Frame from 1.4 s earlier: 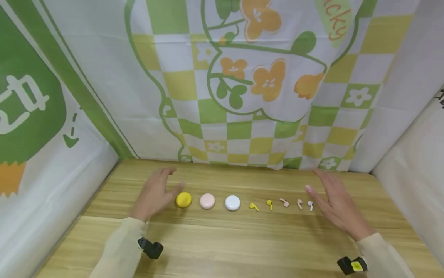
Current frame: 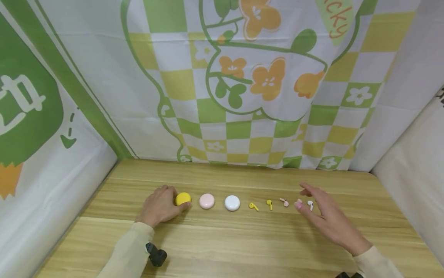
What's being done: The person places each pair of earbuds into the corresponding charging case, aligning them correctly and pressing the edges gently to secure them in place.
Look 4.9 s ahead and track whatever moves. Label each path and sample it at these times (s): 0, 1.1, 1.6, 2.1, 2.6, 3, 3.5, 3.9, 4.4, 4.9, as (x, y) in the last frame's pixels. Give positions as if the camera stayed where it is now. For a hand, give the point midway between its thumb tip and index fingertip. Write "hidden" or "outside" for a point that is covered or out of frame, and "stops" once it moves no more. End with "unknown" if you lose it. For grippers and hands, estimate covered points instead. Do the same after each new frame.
yellow round charging case: (183, 199) (192, 191) (206, 189) (219, 190) (234, 189) (239, 190) (243, 194) (248, 199) (249, 203) (249, 204)
left hand: (178, 198) (187, 191) (201, 189) (214, 189) (229, 188) (233, 188) (234, 191) (238, 194) stops
right hand: (291, 191) (284, 194) (281, 196) (270, 197) (256, 195) (251, 192) (247, 192) (244, 198) (247, 203) (245, 204)

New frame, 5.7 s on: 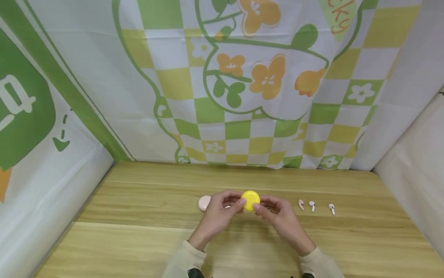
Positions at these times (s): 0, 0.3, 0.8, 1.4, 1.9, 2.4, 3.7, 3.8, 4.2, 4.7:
left hand: (240, 198) (239, 198) (240, 198) (240, 198) (241, 198) (242, 198) (243, 202) (243, 203) (244, 206) (247, 209)

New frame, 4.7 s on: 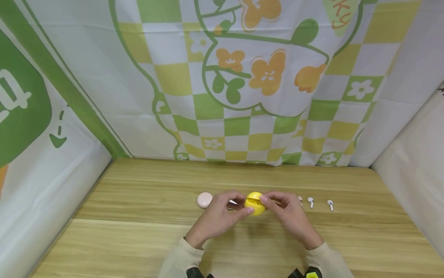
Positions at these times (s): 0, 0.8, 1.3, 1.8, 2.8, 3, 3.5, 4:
yellow round charging case: (255, 204) (247, 196) (228, 183) (222, 181) (225, 182) stops
yellow earbud: hidden (253, 205) (253, 205) (253, 205) (250, 202) (250, 198) (254, 195) (256, 197)
left hand: (246, 205) (238, 197) (220, 186) (215, 184) (217, 184) stops
right hand: (252, 197) (255, 193) (254, 199) (248, 199) (242, 201) (242, 198) (245, 195) (248, 196)

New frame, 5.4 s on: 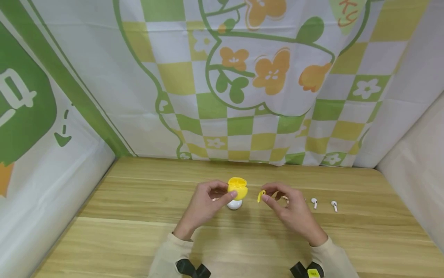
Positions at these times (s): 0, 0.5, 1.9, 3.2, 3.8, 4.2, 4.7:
yellow round charging case: (238, 189) (241, 192) (245, 196) stops
left hand: (229, 190) (233, 194) (237, 198) stops
right hand: (254, 192) (257, 189) (255, 189) (245, 196) (246, 194) stops

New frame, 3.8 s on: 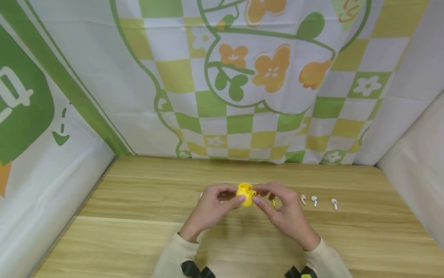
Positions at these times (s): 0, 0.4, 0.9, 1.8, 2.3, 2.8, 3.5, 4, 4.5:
yellow round charging case: (245, 195) (245, 195) (246, 194) (246, 195) (246, 191) (247, 193) (243, 188) stops
yellow earbud: (253, 193) (253, 192) (254, 191) (253, 191) (253, 188) (252, 188) (248, 185) stops
right hand: (245, 192) (246, 192) (249, 191) (249, 192) (248, 192) (248, 192) (266, 185) (263, 198) (264, 204)

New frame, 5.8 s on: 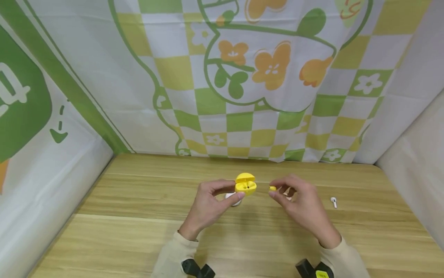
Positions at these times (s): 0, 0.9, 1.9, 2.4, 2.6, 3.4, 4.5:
yellow round charging case: (246, 185) (252, 192) stops
yellow earbud: (273, 188) (260, 189) (258, 191) (257, 190) (257, 190) (255, 190) (248, 189)
left hand: (237, 189) (245, 195) (247, 197) (246, 197) (247, 197) (247, 197) (243, 194)
right hand: (263, 189) (252, 189) (248, 191) (249, 190) (249, 189) (248, 189) (258, 185)

